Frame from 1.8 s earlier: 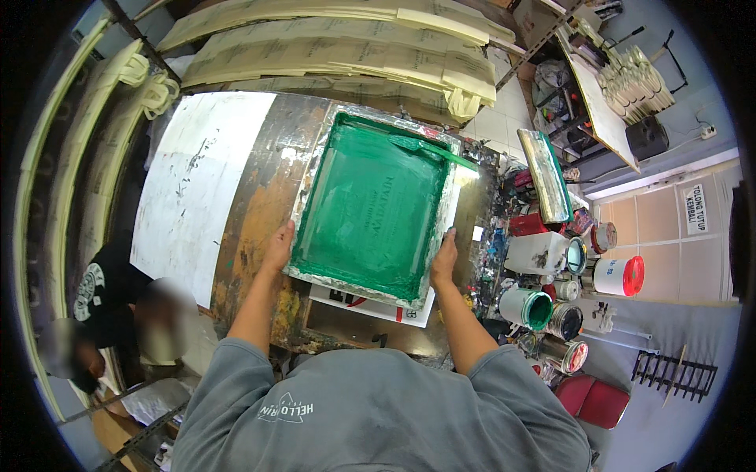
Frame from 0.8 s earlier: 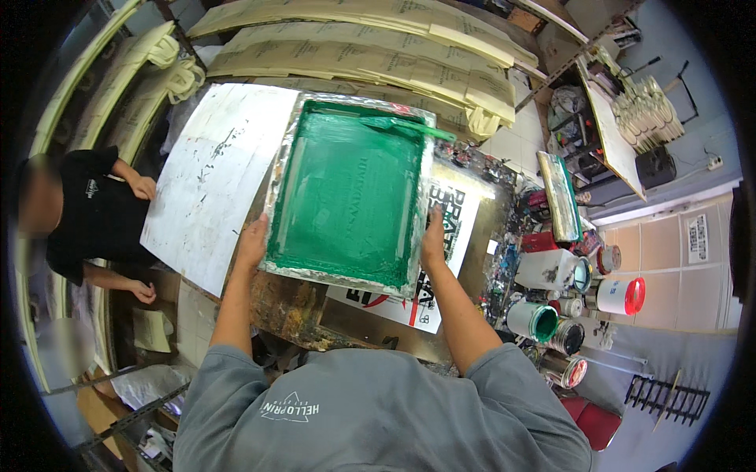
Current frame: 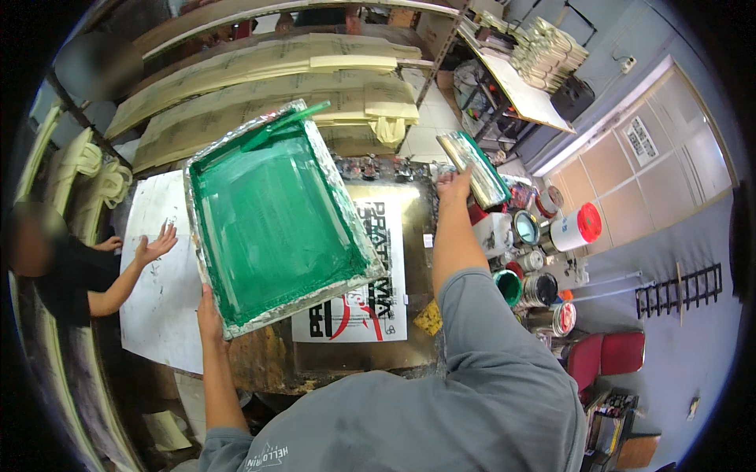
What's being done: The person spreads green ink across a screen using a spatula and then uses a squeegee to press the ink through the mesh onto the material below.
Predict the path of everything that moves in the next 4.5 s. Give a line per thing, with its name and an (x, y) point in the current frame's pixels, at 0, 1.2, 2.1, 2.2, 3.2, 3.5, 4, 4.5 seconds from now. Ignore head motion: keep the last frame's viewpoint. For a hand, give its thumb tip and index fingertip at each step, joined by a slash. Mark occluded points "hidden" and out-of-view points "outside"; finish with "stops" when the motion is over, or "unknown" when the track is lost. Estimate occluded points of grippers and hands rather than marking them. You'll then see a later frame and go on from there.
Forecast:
green-inked screen printing frame: (279, 222) (168, 280) (205, 206) (215, 205) (404, 260) stops
green ink spatula: (283, 123) (261, 153) hidden hidden hidden hidden hidden hidden
squeegee: (475, 169) (271, 182) (288, 164) (289, 160) hidden hidden hidden hidden
left hand: (203, 286)/(220, 279) (217, 268)/(231, 274) (192, 255)/(208, 257) (189, 253)/(205, 256) (279, 296)/(276, 285) (459, 316)/(456, 274) (481, 307)/(473, 272) (478, 308)/(464, 274)
right hand: (467, 163)/(452, 170) (294, 151)/(296, 162) (351, 168)/(346, 188) (360, 173)/(353, 191) (466, 368)/(469, 365) (474, 378)/(478, 373) (510, 381)/(516, 376) (509, 377)/(515, 371)

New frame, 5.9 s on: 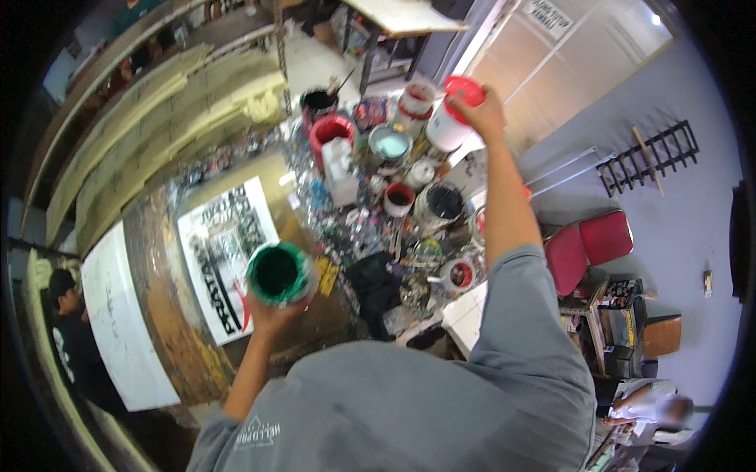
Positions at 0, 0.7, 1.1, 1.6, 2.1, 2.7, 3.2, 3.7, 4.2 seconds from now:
white tub of green ink: (281, 274) (362, 221) (358, 227) (351, 231) (349, 219) (352, 232) (355, 227) (354, 221) (373, 211)
red tub lid: (464, 92) (393, 229) (362, 226) (342, 225) (345, 213) (335, 227) (339, 221) (358, 219) (373, 203)
left hand: (310, 297)/(281, 264) (374, 245)/(349, 210) (374, 250)/(352, 213) (372, 248)/(354, 215) (366, 234)/(357, 214) (377, 241)/(354, 213) (379, 238)/(356, 209) (376, 237)/(358, 208) (382, 229)/(348, 200)
right hand: (454, 101)/(485, 89) (397, 253)/(405, 204) (372, 250)/(368, 201) (349, 245)/(340, 211) (345, 218)/(359, 194) (348, 226)/(345, 203) (355, 234)/(344, 207) (361, 213)/(370, 193) (516, 269)/(494, 263)

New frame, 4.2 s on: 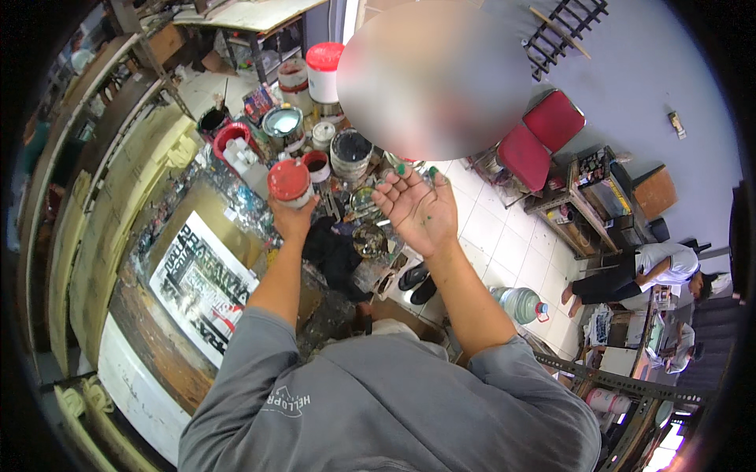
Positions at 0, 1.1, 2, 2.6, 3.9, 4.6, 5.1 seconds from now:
black rag: (334, 257) (334, 257) (334, 257) (334, 257) (331, 256) (308, 266) (322, 265)
black rag: (324, 237) (317, 248) (322, 247) (260, 239) (176, 244) (224, 229) (323, 266)
left hand: (315, 199)/(274, 188) (282, 319)/(274, 314) (313, 262)/(333, 269) (242, 256)/(247, 248) (128, 295)/(140, 281) (228, 279)/(215, 261) (276, 274)/(281, 256)
right hand: (437, 170)/(404, 172) (326, 241)/(326, 235) (336, 254)/(336, 248) (367, 219)/(368, 210) (305, 270)/(294, 260) (310, 237)/(299, 238) (323, 265)/(307, 252)

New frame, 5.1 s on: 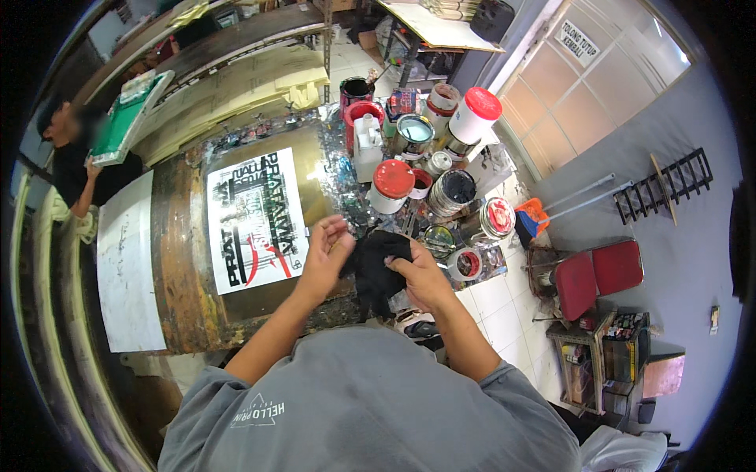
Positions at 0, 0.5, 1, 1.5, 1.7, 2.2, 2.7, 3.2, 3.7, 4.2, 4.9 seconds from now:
black rag: (380, 262) (411, 256) (418, 186) (423, 138) (424, 138) (432, 132) (428, 140) (434, 143) (406, 244) (398, 249) (382, 258)
left hand: (344, 242)/(352, 232) (393, 256)/(393, 247) (331, 225)/(367, 237) (248, 272)/(277, 282) (255, 260)/(282, 271) (304, 221)/(329, 232) (324, 219)/(345, 232) (401, 152)/(397, 139) (412, 220)/(415, 206) (406, 219)/(406, 221) (384, 226)/(381, 229)
right hand: (386, 261)/(379, 242) (425, 258)/(426, 238) (428, 189)/(426, 172) (429, 128)/(430, 121) (429, 133)/(430, 127) (432, 126)/(437, 118) (435, 133)/(439, 127) (439, 142)/(445, 133) (429, 214)/(435, 202) (412, 209)/(414, 206) (393, 227)/(395, 225)

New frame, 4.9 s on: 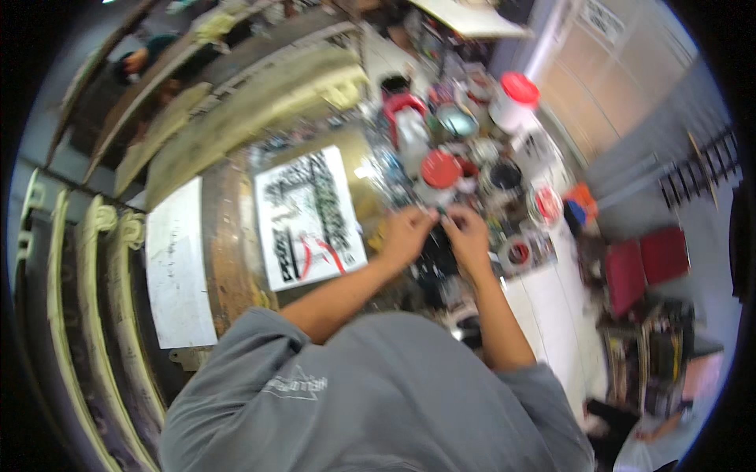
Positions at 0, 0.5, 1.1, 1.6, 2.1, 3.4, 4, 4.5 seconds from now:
black rag: (436, 250) (436, 240) (435, 242) (438, 238) (432, 220) (425, 229) (416, 238) (423, 236)
left hand: (438, 219)/(434, 222) (443, 218)/(439, 215) (438, 213)/(434, 211) (440, 213)/(437, 210) (434, 206)/(436, 193) (420, 195)/(426, 199) (422, 200)/(422, 209) (427, 202)/(424, 220)
right hand: (446, 220)/(448, 218) (451, 216)/(450, 218) (447, 219)/(447, 222) (451, 211)/(451, 214) (439, 203)/(436, 202) (431, 212)/(431, 202) (431, 245)/(426, 215) (426, 248)/(441, 201)

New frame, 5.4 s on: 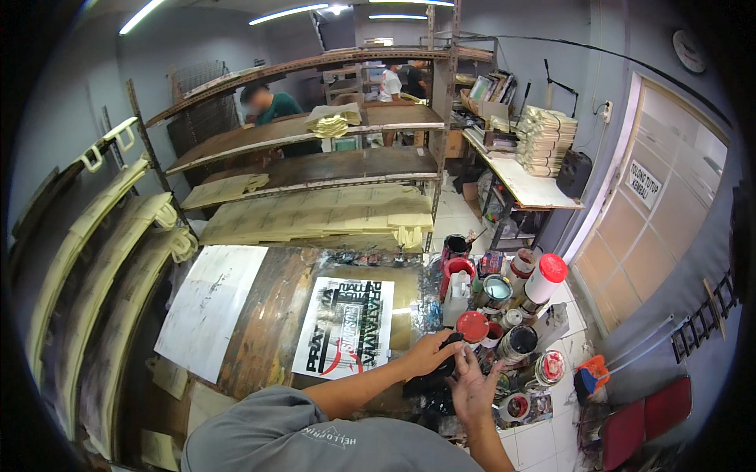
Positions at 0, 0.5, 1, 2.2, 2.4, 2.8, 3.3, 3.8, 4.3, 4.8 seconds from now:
black rag: (439, 360) (442, 353) (448, 368) (460, 376) (457, 379) (473, 376) (482, 381) (482, 379) (481, 376) (472, 373)
left hand: (460, 345)/(457, 343) (454, 340)/(458, 344) (449, 342)/(452, 352) (466, 352)/(465, 362) (468, 351)/(468, 362) (478, 365)/(479, 356) (487, 380)/(490, 370) (490, 374)/(491, 368) (489, 368)/(488, 360) (484, 365)/(482, 356)
right hand: (507, 361)/(471, 345) (440, 378)/(465, 340) (494, 373)/(498, 333) (535, 373)/(505, 343) (541, 376)/(503, 347) (544, 371)/(508, 342) (542, 352)/(509, 324) (541, 355)/(500, 325) (508, 362)/(471, 342) (488, 363)/(469, 357)

